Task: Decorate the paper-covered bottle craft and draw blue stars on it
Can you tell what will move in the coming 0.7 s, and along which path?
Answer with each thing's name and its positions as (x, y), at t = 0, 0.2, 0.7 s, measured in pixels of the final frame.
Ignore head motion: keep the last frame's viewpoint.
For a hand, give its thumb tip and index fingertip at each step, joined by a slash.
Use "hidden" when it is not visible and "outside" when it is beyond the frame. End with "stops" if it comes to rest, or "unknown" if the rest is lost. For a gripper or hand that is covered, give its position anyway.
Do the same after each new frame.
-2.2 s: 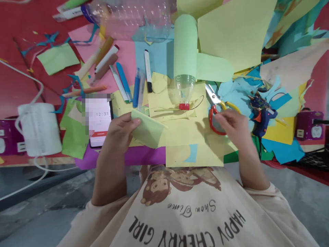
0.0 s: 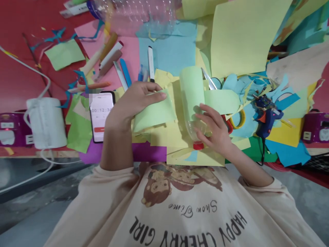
long light green paper wing: (154, 113) (160, 110) (162, 109)
left hand: (167, 96)/(163, 100) (175, 100)/(169, 102) (174, 98)/(172, 99)

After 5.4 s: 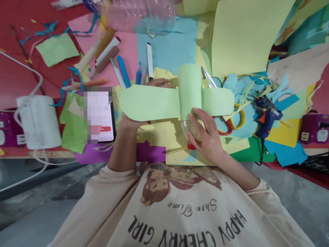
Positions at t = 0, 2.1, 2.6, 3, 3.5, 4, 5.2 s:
plastic bottle wrapped in green paper with a red cap: (191, 101) (191, 77) (184, 45) (186, 54) stops
long light green paper wing: (151, 103) (148, 63) (161, 28) (181, 27) stops
small yellow paper strip with rounded ends: hidden hidden (170, 92) (150, 74) (194, 88) (194, 93) (194, 94)
right hand: (189, 130)/(187, 114) (181, 112)/(178, 98) (188, 87)/(176, 70) (206, 82)/(201, 84) (195, 91)/(199, 101) (194, 92)/(200, 106) (199, 92)/(197, 103)

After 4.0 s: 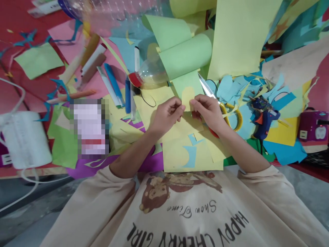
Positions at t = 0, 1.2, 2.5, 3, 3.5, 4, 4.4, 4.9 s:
small yellow paper strip with rounded ends: (188, 99) (187, 100) (183, 107) (187, 105) (186, 104) (184, 104) (186, 108) (187, 105)
left hand: (188, 106)/(179, 113) (184, 101)/(180, 106) (186, 104)/(177, 105) (187, 104)/(178, 113) (187, 103)/(178, 112) (187, 104)/(174, 113) (188, 106)/(178, 113) (188, 106)/(178, 112)
right hand: (188, 99)/(195, 111) (192, 99)/(192, 109) (180, 114)/(185, 102) (185, 105)/(192, 106) (185, 104)/(194, 108) (191, 97)/(193, 109) (183, 106)/(193, 111) (182, 107)/(195, 111)

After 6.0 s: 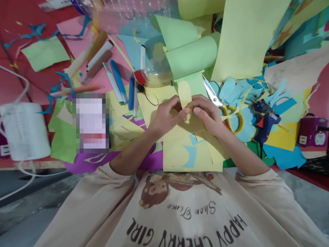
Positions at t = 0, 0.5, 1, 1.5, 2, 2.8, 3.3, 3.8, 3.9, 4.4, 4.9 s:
small yellow paper strip with rounded ends: (185, 99) (183, 96) (188, 95) (188, 102) (191, 109) (190, 109) stops
left hand: (193, 109)/(182, 111) (186, 99)/(177, 104) (184, 102)/(184, 97) (188, 103)/(176, 97) (195, 111)/(187, 118) (194, 110)/(186, 121) unknown
right hand: (193, 108)/(189, 113) (184, 114)/(193, 106) (188, 107)/(189, 104) (192, 103)/(196, 95) (194, 100)/(199, 108) (198, 97)/(203, 110) (197, 100)/(203, 111) (189, 107)/(192, 112) (191, 107)/(194, 113) (185, 110)/(197, 114) (186, 109)/(198, 113)

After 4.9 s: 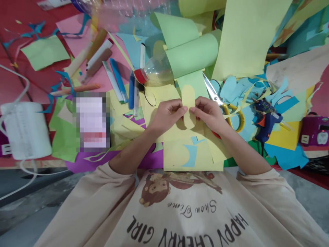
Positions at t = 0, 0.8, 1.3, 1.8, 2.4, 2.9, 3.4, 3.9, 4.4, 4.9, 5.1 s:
left hand: (190, 107)/(180, 117) (191, 107)/(179, 114) (185, 107)/(180, 92) (193, 111)/(192, 105) (191, 107)/(193, 104) (193, 109)/(194, 106) (188, 108)/(196, 106) (190, 108)/(188, 103) (191, 107)/(187, 104) (189, 106)/(181, 95) (187, 104)/(180, 95)
right hand: (186, 108)/(199, 112) (186, 108)/(196, 112) (188, 109)/(197, 113) (188, 106)/(198, 111) (187, 107)/(194, 109) (188, 106)/(195, 109) (194, 100)/(197, 111) (188, 106)/(197, 109) (188, 105)/(196, 110) (186, 106)/(196, 110) (186, 107)/(195, 111)

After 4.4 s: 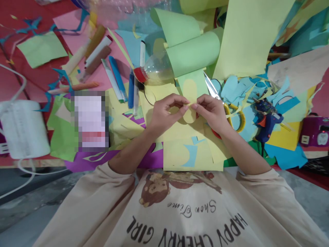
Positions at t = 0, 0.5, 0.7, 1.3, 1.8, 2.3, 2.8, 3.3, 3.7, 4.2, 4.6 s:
small yellow paper strip with rounded ends: (190, 102) (189, 101) (189, 101) (189, 102) (190, 104) (189, 105) (189, 103) (190, 100) (193, 95) (193, 95) (191, 97)
left hand: (191, 107)/(187, 104) (190, 106)/(182, 94) (187, 103)/(180, 95) (188, 104)/(180, 101) (189, 106)/(180, 94) (190, 108)/(183, 95) (191, 104)/(179, 112) (188, 103)/(181, 103) (190, 104)/(187, 107) (195, 110)/(185, 105) (189, 103)/(181, 107)
right hand: (188, 105)/(197, 109) (186, 106)/(196, 110) (186, 107)/(196, 110) (188, 104)/(197, 111) (188, 106)/(196, 113) (186, 107)/(196, 111) (187, 106)/(196, 109) (191, 99)/(197, 107) (195, 98)/(199, 104) (193, 102)/(191, 108) (188, 105)/(198, 106)

